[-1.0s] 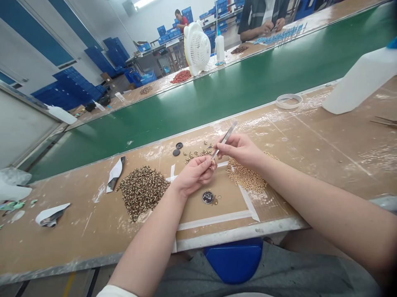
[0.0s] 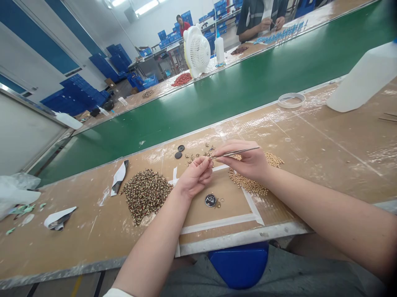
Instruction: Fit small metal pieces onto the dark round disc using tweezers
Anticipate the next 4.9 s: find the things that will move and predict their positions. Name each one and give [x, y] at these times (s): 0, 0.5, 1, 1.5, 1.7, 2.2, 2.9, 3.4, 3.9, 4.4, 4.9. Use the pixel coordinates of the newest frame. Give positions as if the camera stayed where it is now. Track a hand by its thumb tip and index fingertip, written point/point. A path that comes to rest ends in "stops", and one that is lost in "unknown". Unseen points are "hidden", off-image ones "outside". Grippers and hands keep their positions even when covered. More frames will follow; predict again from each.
metal tweezers: [236, 152] [235, 153] [232, 149] [221, 152] [219, 156] [217, 163] [214, 181] [215, 183] [215, 183] [235, 134] [216, 170]
small brass cap: hidden hidden hidden hidden hidden hidden [212, 145] [215, 150] [219, 155] [219, 156] [212, 150]
left hand: [208, 159]/[208, 164] [208, 158]/[208, 164] [209, 160]/[209, 165] [173, 149]/[173, 149] [171, 179]/[169, 179] [174, 196]/[174, 198] [210, 149]/[206, 151] [216, 152]/[214, 147] [219, 158]/[217, 151] [222, 159]/[218, 154] [213, 152]/[212, 150]
right hand: [219, 160]/[214, 159] [218, 160]/[213, 158] [217, 158]/[214, 158] [211, 163]/[211, 162] [211, 168]/[211, 169] [211, 177]/[211, 177] [211, 195]/[214, 195] [211, 199]/[215, 197] [211, 199]/[214, 197] [225, 140]/[226, 140] [210, 180]/[213, 179]

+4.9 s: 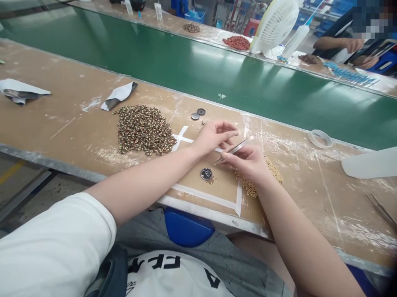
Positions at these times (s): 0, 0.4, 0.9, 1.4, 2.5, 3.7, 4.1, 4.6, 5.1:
metal tweezers: [234, 150] [227, 154] [225, 156] [226, 155] [271, 132] [268, 132] [268, 132] [269, 134] [288, 126]
left hand: [239, 134]/[237, 131] [239, 134]/[237, 131] [239, 135]/[237, 132] [239, 134]/[237, 132] [241, 137]/[241, 132] [241, 138]/[237, 130] [241, 138]/[229, 132] [241, 137]/[226, 132] [242, 140]/[240, 132]
right hand: [223, 156]/[222, 156] [216, 162]/[216, 165] [213, 163]/[215, 167] [214, 163]/[215, 166] [264, 128]/[262, 130] [258, 130]/[255, 133] [257, 130]/[253, 132] [256, 131]/[252, 133] [274, 123]/[269, 126]

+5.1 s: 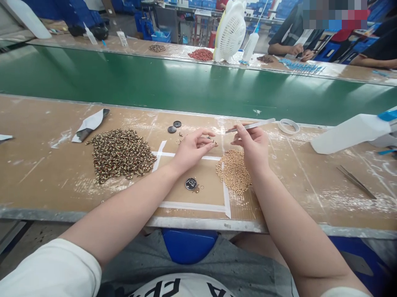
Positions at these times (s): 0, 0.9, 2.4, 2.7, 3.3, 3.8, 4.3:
metal tweezers: [251, 125] [230, 136] [228, 138] [240, 132] [241, 135] [241, 136] [240, 140]
left hand: [216, 145]/[214, 138] [212, 145]/[211, 144] [219, 148]/[215, 153] [218, 143]/[216, 152] [220, 144]/[216, 154] [214, 137]/[212, 145] [213, 137]/[212, 145]
right hand: [238, 126]/[236, 128] [225, 143]/[226, 147] [223, 142]/[226, 148] [229, 135]/[227, 142] [231, 138]/[226, 143] [226, 138]/[225, 137] [224, 142]/[221, 142]

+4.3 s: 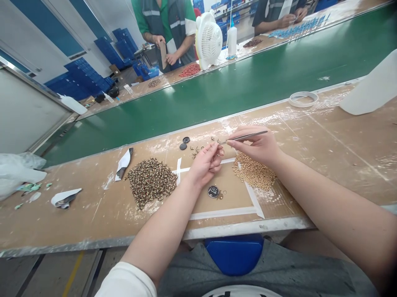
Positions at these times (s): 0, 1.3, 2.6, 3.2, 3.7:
metal tweezers: [244, 137] [239, 137] [236, 143] [232, 145] [232, 145]
left hand: [219, 142]/[221, 149] [186, 158]/[183, 160] [175, 174]/[172, 177] [173, 178]/[171, 177] [172, 175]/[170, 179]
right hand: [228, 144]/[226, 144] [227, 146]/[228, 149] [224, 154]/[225, 157] [222, 154]/[222, 158] [222, 157]/[220, 157]

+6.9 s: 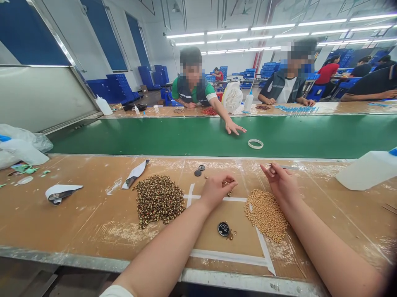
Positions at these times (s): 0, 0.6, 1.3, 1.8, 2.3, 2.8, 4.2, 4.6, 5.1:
metal tweezers: [279, 167] [278, 166] [275, 168] [274, 168] [270, 168] [246, 196] [237, 207] [239, 203] [261, 176]
small brass cap: [236, 181] [236, 180] [232, 178] [230, 172] [230, 170] [232, 173] [233, 173] [232, 174] [231, 177]
left hand: [237, 184]/[235, 183] [236, 183]/[234, 183] [232, 181]/[233, 177] [228, 175]/[232, 171] [226, 171]/[228, 171] [233, 175]/[230, 172] [233, 175]/[234, 174] [233, 176]/[234, 174] [233, 179]/[231, 177]
right hand: [274, 163]/[276, 173] [272, 165]/[274, 175] [269, 166]/[269, 176] [268, 167]/[268, 177] [266, 166]/[266, 179] [238, 203]/[240, 208] [228, 218]/[233, 225] [230, 212]/[231, 218] [255, 176]/[259, 188]

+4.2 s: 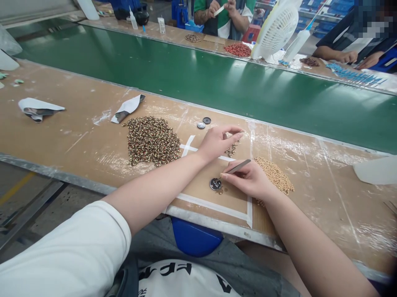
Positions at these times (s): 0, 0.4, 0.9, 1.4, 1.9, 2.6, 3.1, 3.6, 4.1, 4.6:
metal tweezers: [236, 169] [239, 165] [278, 143] [290, 142] [288, 141] [281, 141] [290, 137] [282, 140] [277, 141] [275, 141]
small brass cap: [243, 132] [241, 133] [238, 137] [242, 139] [245, 139] [245, 140] [246, 140] [249, 141] stops
left hand: [242, 135]/[243, 134] [242, 136]/[243, 134] [240, 139]/[238, 138] [243, 141]/[240, 138] [247, 141]/[239, 134] [248, 141]/[242, 142] [248, 142]/[247, 142] [251, 145]/[249, 135] stops
right hand: [222, 176]/[224, 183] [226, 171]/[225, 177] [271, 141]/[268, 156] [280, 136]/[278, 154] [282, 135]/[279, 155] [280, 136]/[275, 153] [283, 134]/[277, 152] [277, 137]/[269, 143] [273, 139]/[266, 145] [272, 139]/[265, 144]

